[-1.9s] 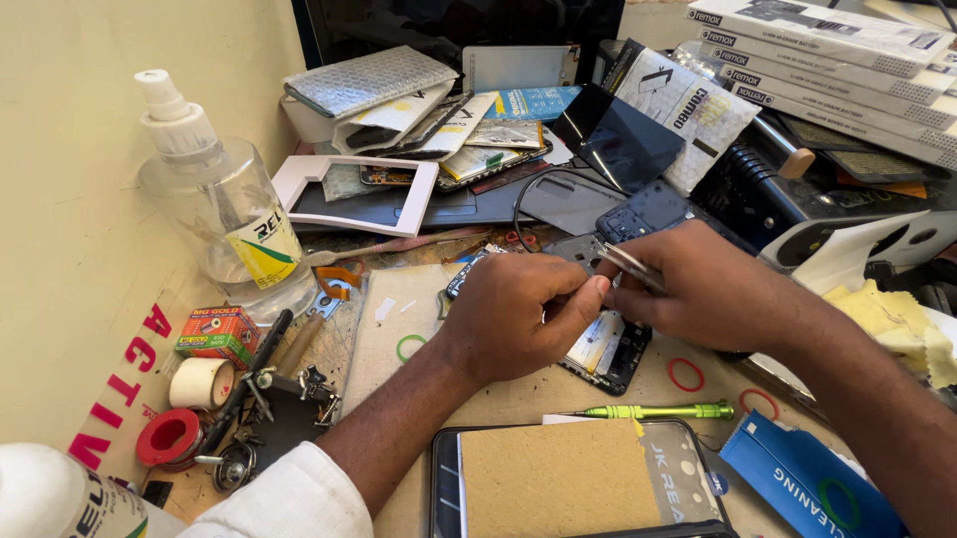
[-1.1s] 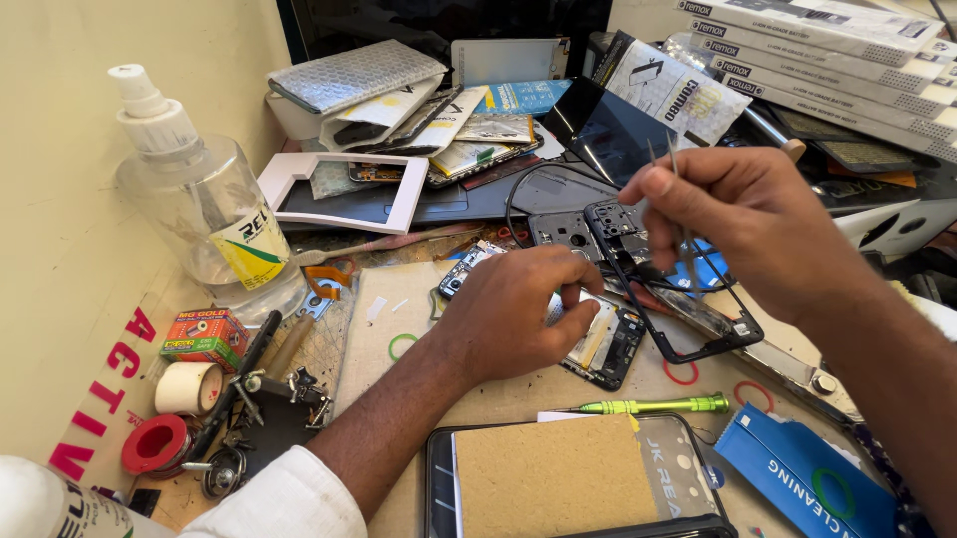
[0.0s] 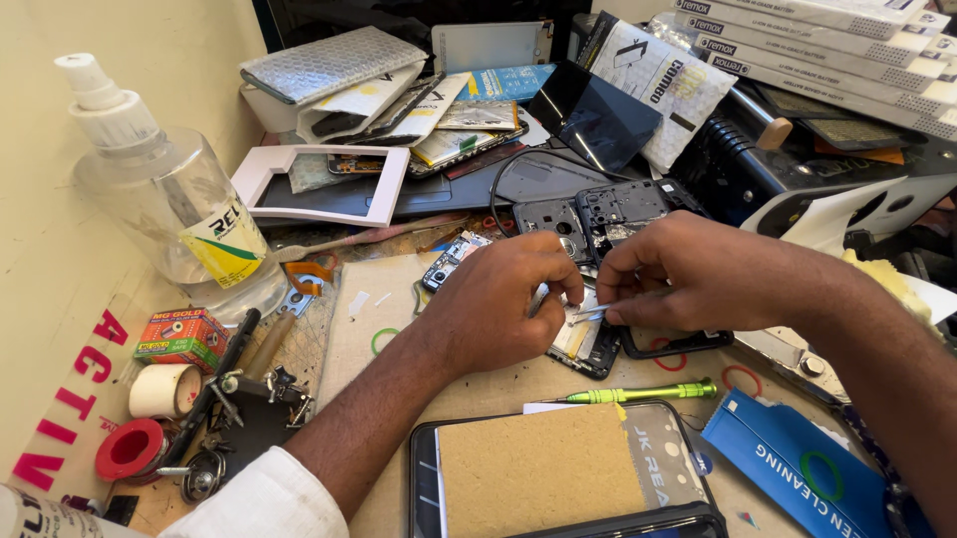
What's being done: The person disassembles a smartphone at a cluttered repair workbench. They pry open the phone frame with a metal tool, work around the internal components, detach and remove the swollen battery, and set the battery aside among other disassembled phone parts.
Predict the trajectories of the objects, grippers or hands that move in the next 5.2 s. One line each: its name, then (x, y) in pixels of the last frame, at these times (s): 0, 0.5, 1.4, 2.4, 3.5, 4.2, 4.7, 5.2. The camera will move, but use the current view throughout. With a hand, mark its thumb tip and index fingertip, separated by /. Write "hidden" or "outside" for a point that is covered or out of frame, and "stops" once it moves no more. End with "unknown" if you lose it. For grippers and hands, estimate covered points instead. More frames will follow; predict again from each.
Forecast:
metal tweezers: (606, 309) (606, 313) (593, 317) (605, 320) (618, 272) (608, 280) (582, 308) (578, 312)
left hand: (548, 306)/(564, 303) (549, 306)/(565, 303) (554, 304)/(566, 297) (549, 304)/(564, 302) (550, 290)/(582, 237) (511, 205)/(531, 183) (506, 196)/(537, 198) (517, 201)/(546, 213)
right hand: (606, 325)/(604, 315) (604, 327)/(598, 315) (595, 339)/(589, 320) (610, 339)/(608, 331) (605, 313)/(607, 289) (602, 305)/(588, 278) (549, 351)/(519, 286) (561, 341)/(551, 321)

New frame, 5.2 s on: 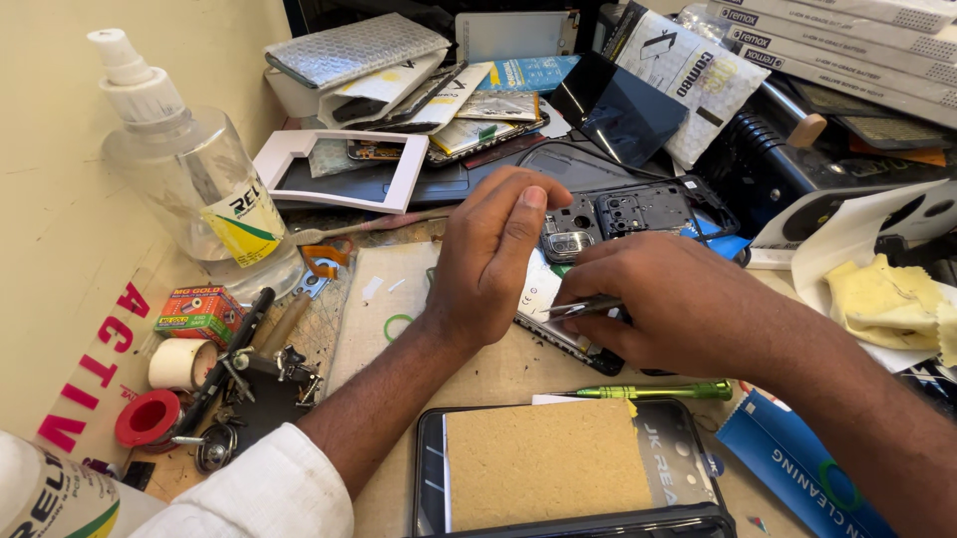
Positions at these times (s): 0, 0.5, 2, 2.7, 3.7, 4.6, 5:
metal tweezers: (588, 306) (593, 287) (833, 127) (691, 220) (703, 197) hidden hidden
silver battery with yellow edges: (499, 106) (499, 106) (499, 106) (499, 106) hidden (541, 139) (576, 236)
left hand: (530, 191)/(559, 205) (552, 202)/(566, 223) (551, 231)/(552, 245) (554, 229)/(556, 243) (554, 129)/(573, 83) (516, 74)/(525, 119) (565, 205)/(584, 211)
right hand: (568, 335)/(560, 314) (577, 317)/(582, 292) (815, 140)/(815, 123) (659, 243)/(675, 212) (705, 209)/(702, 196) (635, 202)/(638, 189) (614, 236)/(604, 233)

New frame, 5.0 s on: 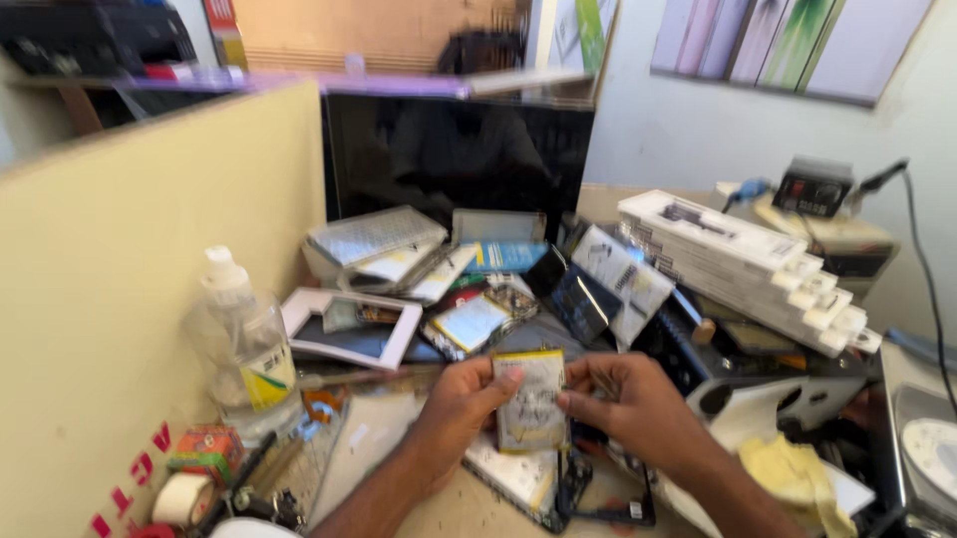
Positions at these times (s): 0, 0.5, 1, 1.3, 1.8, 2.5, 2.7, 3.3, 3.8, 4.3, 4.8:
silver battery with yellow edges: (529, 400) (526, 403) (527, 378) (528, 381) (532, 382) (528, 393) (529, 400) (529, 394) stops
left hand: (520, 375)/(537, 379) (538, 399)/(541, 384) (509, 396)/(548, 366) (508, 397)/(549, 367) (512, 400)/(545, 362) (533, 410)/(541, 373) stops
right hand: (559, 403)/(554, 398) (556, 404)/(561, 387) (580, 396)/(577, 383) (578, 393)/(579, 391) (582, 391)/(581, 388) (590, 370)/(582, 377) (578, 376)/(578, 381) (581, 375)/(572, 374) stops

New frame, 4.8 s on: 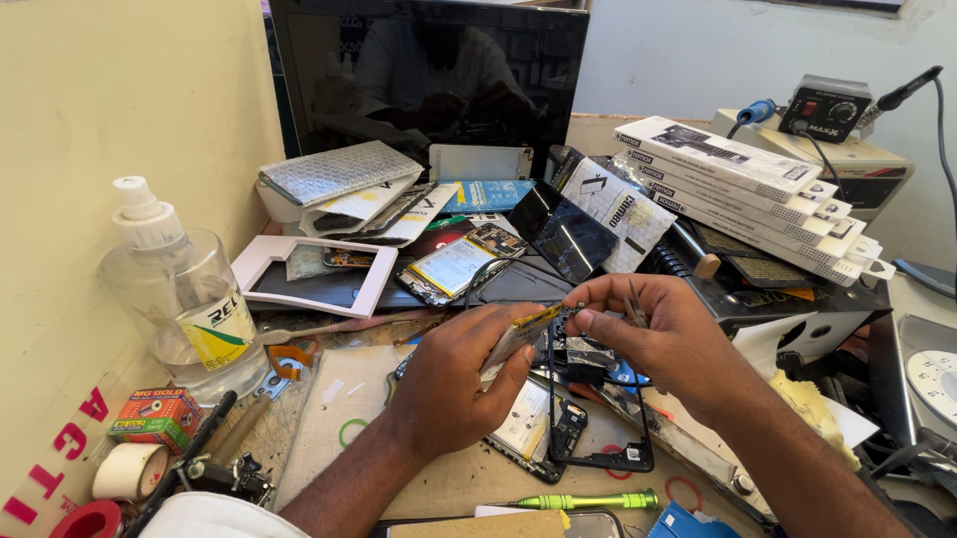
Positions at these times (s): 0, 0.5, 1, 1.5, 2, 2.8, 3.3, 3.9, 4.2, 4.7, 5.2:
metal tweezers: (637, 314) (637, 315) (635, 314) (634, 315) (635, 320) hidden hidden (597, 394) stops
left hand: (527, 355)/(537, 312) (528, 355)/(536, 313) (528, 352)/(537, 311) (528, 356)/(538, 314) (528, 356)/(537, 315) (530, 361)/(540, 323) (533, 364)/(541, 324) (535, 363)/(543, 326) (534, 363)/(543, 325) (535, 365)/(542, 327) (552, 358)/(550, 315)
right hand: (582, 321)/(567, 314) (581, 321)/(565, 313) (580, 321)/(565, 311) (574, 332)/(567, 316) (573, 341)/(566, 317) (559, 363)/(557, 341) (560, 348)/(555, 332) (569, 343)/(564, 325) (575, 338)/(571, 322) (581, 331)/(572, 322) (563, 351)/(551, 334)

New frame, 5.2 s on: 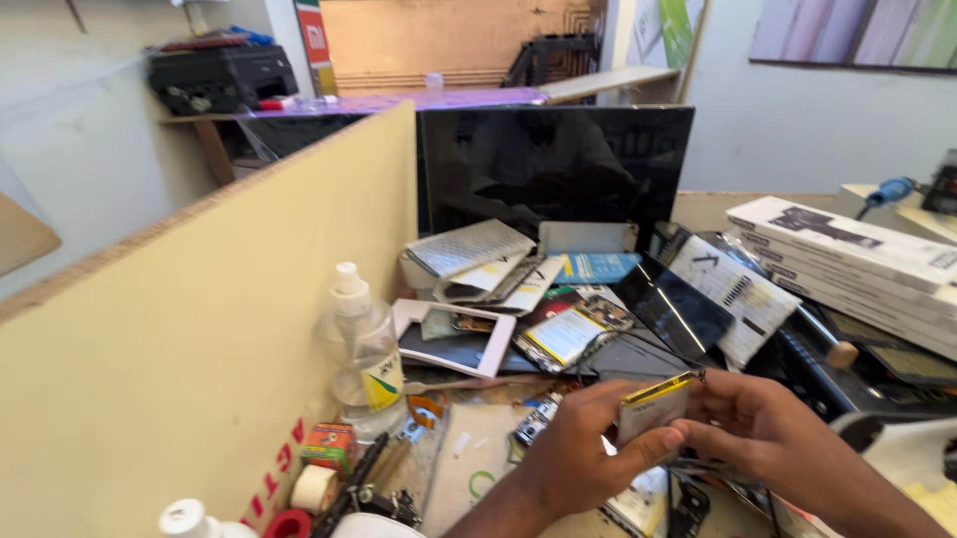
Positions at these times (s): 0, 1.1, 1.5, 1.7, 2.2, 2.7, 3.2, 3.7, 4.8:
silver battery with yellow edges: (655, 408) (649, 454) (651, 464) (638, 479) (628, 469) stops
white Combo LCD pouch: (532, 285) (538, 274) (558, 300) (552, 280) (680, 382) (673, 356) (681, 359) (679, 346) (667, 364)
phone display with silver chassis: hidden hidden hidden (517, 300) (650, 347) (622, 314) (585, 323) stops
white and yellow padded pouch: (481, 276) (481, 276) (481, 276) (481, 276) (481, 276) (481, 276) (481, 276) (481, 276) (513, 289)
white foam frame: (452, 338) (426, 337) stops
left hand: (674, 435)/(668, 393) (518, 346)/(521, 297) (529, 334)/(530, 297) (532, 306)/(522, 286) (667, 425)/(674, 383) (588, 369)/(607, 341) (601, 376)/(597, 360) (523, 317)/(465, 274) (516, 313)/(484, 276)
right hand: (680, 429)/(665, 410) (660, 441)/(666, 453) (659, 447)/(664, 457) (659, 460)/(654, 450) (692, 385)/(666, 394) (737, 366)/(714, 341) (748, 369)/(727, 340) (750, 357)/(740, 343) (705, 379)/(694, 375)

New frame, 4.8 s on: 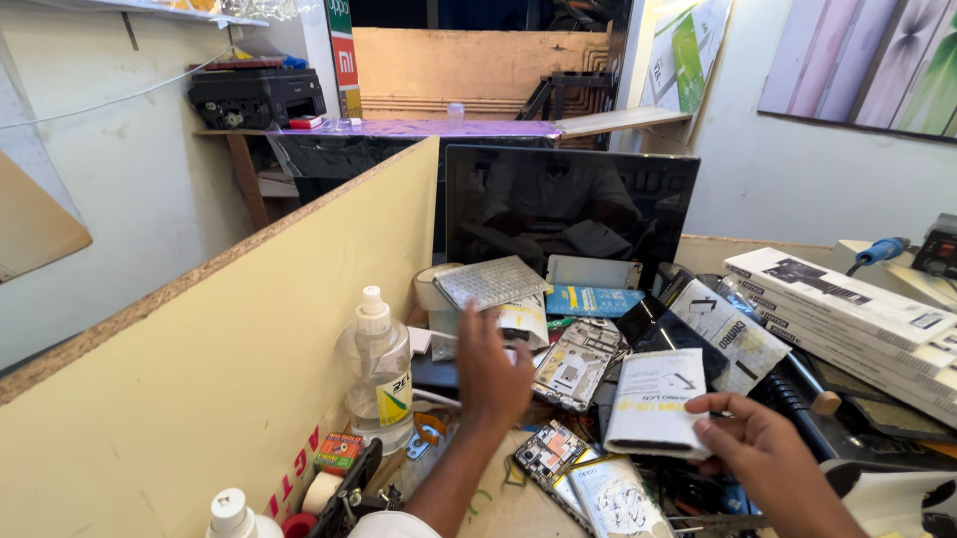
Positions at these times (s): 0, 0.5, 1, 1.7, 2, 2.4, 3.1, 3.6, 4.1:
white Combo LCD pouch: (659, 402) (654, 403) (654, 402) (648, 399) (649, 401) (655, 401) (642, 430) stops
blue and yellow pouch: (592, 302) (592, 302) (592, 302) (623, 299) (618, 292) (610, 256) (648, 377) (655, 384) (616, 384)
silver bubble wrap pouch: (490, 284) (505, 274) (510, 275) (501, 296) stops
left hand: (521, 343)/(493, 306) (521, 333)/(484, 285) (518, 334)/(489, 291) (619, 322)/(612, 289) (601, 303)/(609, 296) (590, 273)/(598, 248) (623, 350)/(629, 365) (597, 347)/(620, 360) (564, 330)/(596, 342)
right hand: (695, 419)/(685, 414) (686, 424)/(682, 420) (685, 420)/(681, 418) (647, 468)/(653, 424) (652, 472)/(656, 432) (657, 466)/(665, 437) (683, 420)/(678, 372) (699, 422)/(678, 374) (692, 417)/(705, 391)

